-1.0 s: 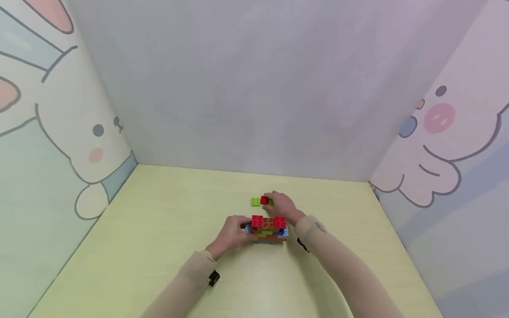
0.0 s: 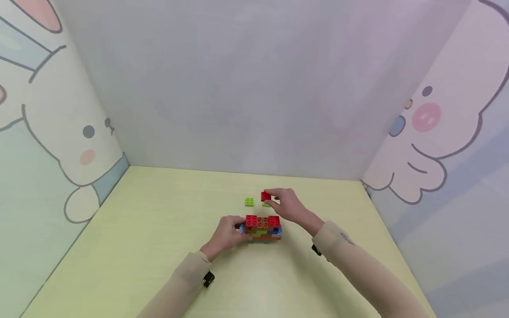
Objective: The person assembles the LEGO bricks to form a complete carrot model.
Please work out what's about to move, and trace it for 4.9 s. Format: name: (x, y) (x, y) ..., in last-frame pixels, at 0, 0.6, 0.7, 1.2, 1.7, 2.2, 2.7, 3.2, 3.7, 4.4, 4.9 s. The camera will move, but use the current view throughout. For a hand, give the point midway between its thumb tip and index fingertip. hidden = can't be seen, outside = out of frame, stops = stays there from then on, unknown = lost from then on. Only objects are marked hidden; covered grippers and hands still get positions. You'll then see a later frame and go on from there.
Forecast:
red square LEGO brick: (266, 196) (264, 211) (265, 212) (263, 218) (263, 220) stops
right hand: (264, 200) (262, 215) (262, 216) (260, 223) (259, 226) stops

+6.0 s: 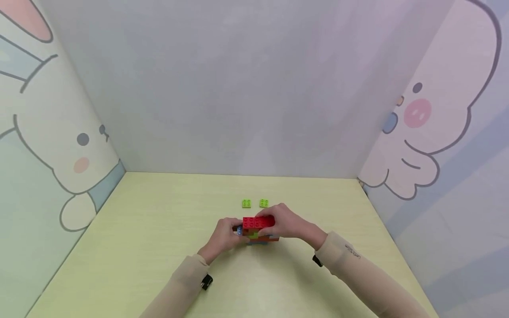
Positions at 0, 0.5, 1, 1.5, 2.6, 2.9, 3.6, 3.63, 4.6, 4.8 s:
lime green square LEGO brick: (264, 203) (264, 203) (264, 203) (263, 204) (263, 208) (269, 206) (274, 209) (274, 210) (276, 220) (276, 221)
right hand: (256, 231) (262, 208) (263, 207) (264, 206) (263, 212) (268, 209) (274, 213) (274, 214) (273, 227) (273, 227)

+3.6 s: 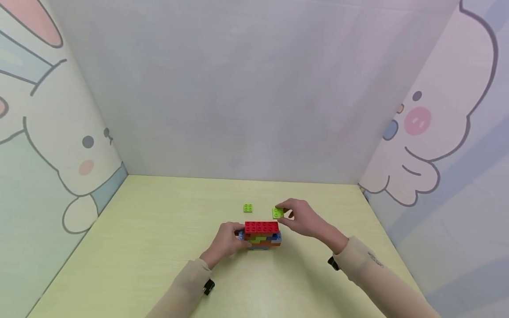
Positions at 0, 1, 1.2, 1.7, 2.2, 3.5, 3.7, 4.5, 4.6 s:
lime green square LEGO brick: (278, 213) (279, 224) stops
left hand: (251, 241) (252, 240) (252, 240) (252, 240) (252, 241) (252, 241) (252, 241) (234, 227) (236, 220)
right hand: (277, 218) (277, 230) (276, 231) (276, 231) (276, 232) (268, 237) stops

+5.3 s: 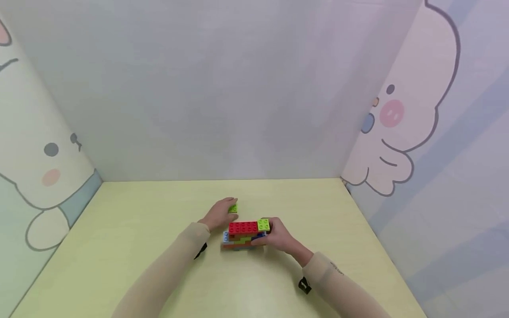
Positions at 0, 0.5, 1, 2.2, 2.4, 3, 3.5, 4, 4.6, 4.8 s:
lime green square LEGO brick: (233, 208) (232, 211) (224, 208) (225, 227) stops
left hand: (237, 209) (235, 212) (227, 210) (231, 229) (232, 230) (233, 230) (233, 231) (233, 231) (236, 233) (236, 234)

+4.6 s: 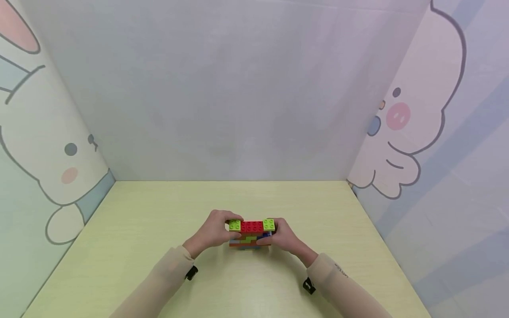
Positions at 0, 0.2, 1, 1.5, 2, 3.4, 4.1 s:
multicolored LEGO carrot model: (251, 236) (250, 236) (251, 237) (251, 238) (251, 237) (247, 225) (246, 225)
red square LEGO brick: (243, 227) (243, 227) (243, 227) (242, 227) (243, 227) (239, 207) (236, 210)
red square LEGO brick: (252, 227) (252, 227) (252, 226) (252, 227) (252, 226) (248, 207) (245, 210)
lime green square LEGO brick: (269, 225) (269, 225) (269, 225) (269, 225) (269, 225) (261, 203) (258, 208)
lime green square LEGO brick: (235, 225) (234, 225) (235, 226) (235, 226) (235, 226) (233, 203) (232, 208)
left hand: (242, 232) (243, 233) (243, 237) (240, 242) (239, 242) (231, 228) (230, 230)

